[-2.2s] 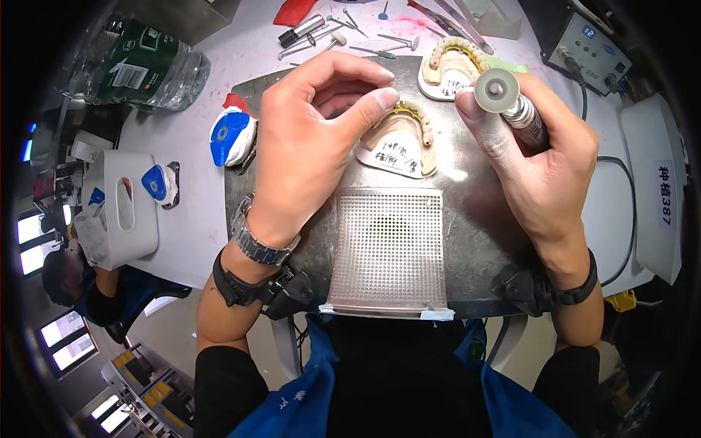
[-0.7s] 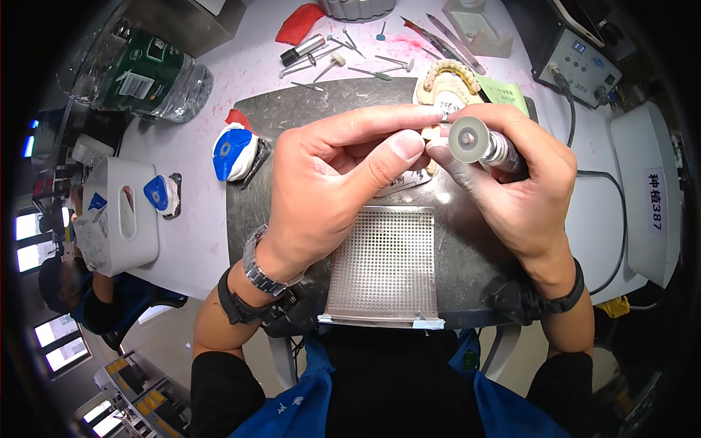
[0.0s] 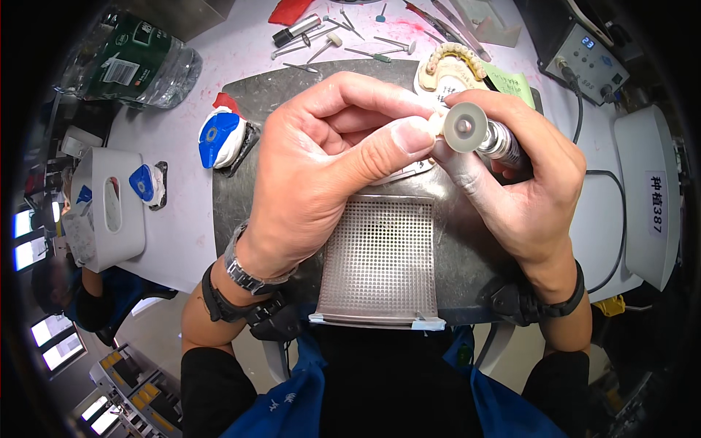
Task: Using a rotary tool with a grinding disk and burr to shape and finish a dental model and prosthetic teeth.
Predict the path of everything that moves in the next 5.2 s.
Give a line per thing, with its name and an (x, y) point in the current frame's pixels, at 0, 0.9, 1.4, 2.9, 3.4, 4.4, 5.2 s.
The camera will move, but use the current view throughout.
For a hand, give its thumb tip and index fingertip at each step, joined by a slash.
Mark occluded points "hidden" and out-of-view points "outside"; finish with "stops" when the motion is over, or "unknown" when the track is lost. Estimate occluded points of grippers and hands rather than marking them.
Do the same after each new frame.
left hand: (407, 127)/(412, 104) (410, 128)/(415, 105) (407, 128)/(413, 105) (416, 138)/(419, 103) (414, 138)/(420, 107) (415, 143)/(422, 108) (404, 133)/(418, 99)

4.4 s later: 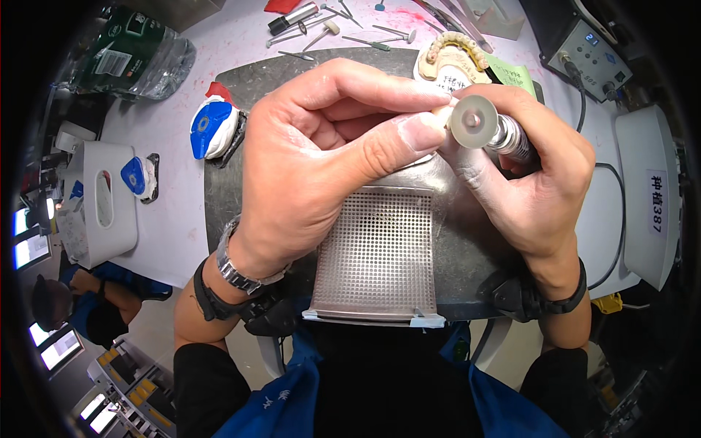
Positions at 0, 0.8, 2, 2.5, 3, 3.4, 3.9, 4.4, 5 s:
rotary handpiece with grinding disk: (507, 136) (508, 128) (523, 186) (513, 132) (504, 136) (479, 170) (516, 130) (512, 116) (505, 106)
small ivory prosthetic tooth: (445, 115) (441, 108) (445, 112) (446, 113) (444, 118) (431, 108) (395, 63) hidden hidden
left hand: (417, 130)/(424, 93) (405, 118)/(420, 85) (412, 113)/(426, 81) (414, 123)/(420, 84) (416, 130)/(422, 90) (401, 113)/(415, 82) (385, 73)/(394, 56) (396, 106)/(406, 96) (381, 110)/(384, 91)
right hand: (459, 135)/(476, 103) (457, 126)/(473, 77) (459, 141)/(470, 96) (462, 130)/(480, 85) (467, 133)/(474, 93) (455, 153)/(477, 140) (474, 117)/(495, 112) (485, 102)/(493, 106) (481, 98)/(487, 94)

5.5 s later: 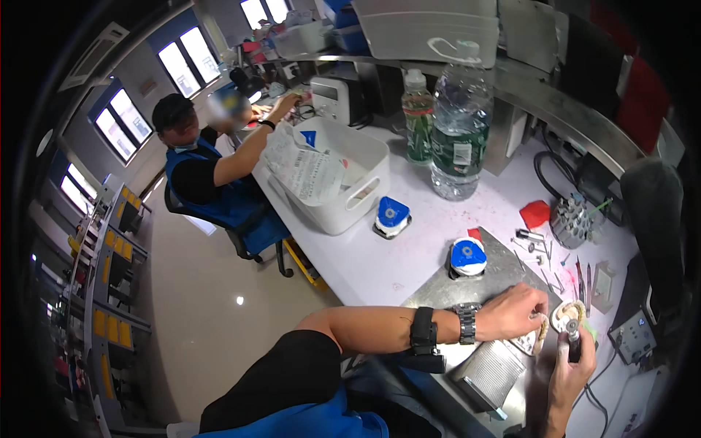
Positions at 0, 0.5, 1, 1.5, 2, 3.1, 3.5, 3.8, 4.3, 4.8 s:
rotary handpiece with grinding disk: (574, 339) (574, 329) (571, 332) (575, 346) (569, 344) (569, 345) (570, 343) (568, 342) (568, 343) (563, 365)
small ivory prosthetic tooth: hidden hidden (552, 310) (559, 328) (559, 325) (559, 326) (559, 325) (558, 326) stops
left hand: (539, 315)/(537, 310) (542, 309)/(542, 302) (547, 312)/(550, 305) (554, 325)/(560, 319) stops
right hand: (564, 338)/(575, 327) (561, 329)/(572, 323) (559, 330)/(570, 324) (555, 336)/(571, 331) stops

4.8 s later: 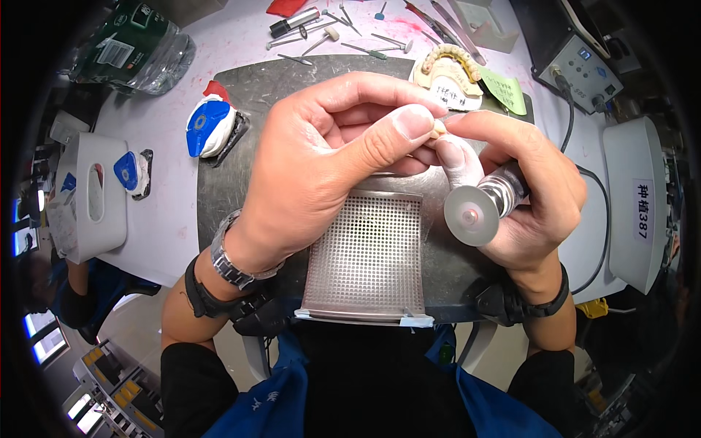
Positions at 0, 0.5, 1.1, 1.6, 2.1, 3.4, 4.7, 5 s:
rotary handpiece with grinding disk: (498, 193) (505, 170) (486, 132) (486, 133) (485, 138) (498, 192) (483, 138) (484, 141)
left hand: (411, 116)/(426, 101) (409, 132)/(415, 108) (400, 115)/(409, 109) unknown
right hand: (443, 151)/(464, 128) (442, 151)/(479, 108) (441, 145)/(463, 100) (443, 144)/(462, 104) (444, 148)/(459, 107) (447, 145)/(465, 122) (446, 138)/(469, 106) (444, 149)/(463, 116)

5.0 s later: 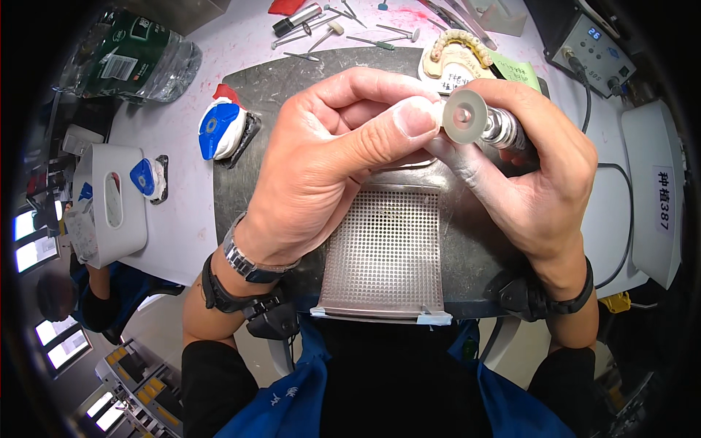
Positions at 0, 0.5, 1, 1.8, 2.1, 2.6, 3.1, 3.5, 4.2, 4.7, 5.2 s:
rotary handpiece with grinding disk: (501, 128) (497, 142) (495, 149) (508, 119) (506, 118) (502, 120) (502, 120) (503, 124) (533, 216) (512, 138) (500, 135)
small ivory prosthetic tooth: (439, 113) (442, 112) (444, 112) (446, 105) (446, 107) (442, 106) (443, 105) (445, 104) (456, 119) (442, 107) (444, 109)
left hand: (408, 104)/(418, 96) (407, 103)/(418, 106) (413, 107)/(424, 107) (410, 104)/(421, 93) (410, 108)/(421, 91) (408, 107)/(420, 94) (409, 107)/(420, 95) (408, 103)/(422, 97) (430, 123)/(444, 95) (413, 120)/(421, 82) (413, 124)/(422, 93)
right hand: (459, 138)/(477, 102) (461, 145)/(476, 106) (460, 148)/(477, 113) (458, 129)/(478, 83) (460, 129)/(477, 84) (457, 129)/(474, 89) (455, 130)/(473, 90) (458, 133)/(472, 93) (477, 139)/(495, 118) (470, 133)/(487, 103) (474, 132)/(482, 93)

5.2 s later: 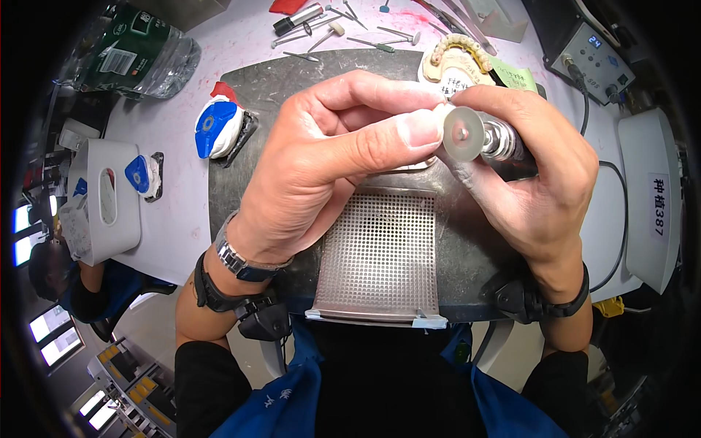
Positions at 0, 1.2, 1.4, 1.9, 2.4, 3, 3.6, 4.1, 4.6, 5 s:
rotary handpiece with grinding disk: (498, 140) (489, 160) (523, 193) (523, 167) (502, 129) (499, 129) (497, 134) (512, 157) (513, 128) (503, 92)
plaster dental arch model with handwriting: (411, 166) (411, 166) (411, 166) (411, 166) (411, 166) (411, 166) (411, 166) (411, 166) (411, 166) (391, 124)
small ivory prosthetic tooth: (444, 113) (448, 117) (445, 116) (447, 122) (440, 116) (441, 120) (441, 120) (394, 71) (403, 99) hidden
left hand: (412, 127)/(422, 96) (415, 124)/(434, 97) (419, 113)/(442, 103) (423, 124)/(440, 101) (414, 111)/(417, 110) (415, 116)/(416, 117) (411, 117)/(415, 116) (383, 74)/(391, 45) (398, 104)/(391, 88) (365, 107)/(363, 68)
right hand: (472, 136)/(481, 98) (468, 149)/(476, 115) (462, 150)/(484, 125) (457, 142)/(490, 117) (460, 141)/(479, 91) (459, 144)/(471, 86) (459, 145)/(469, 90) (461, 131)/(484, 123) (476, 109)/(494, 107) (494, 113)/(506, 77)

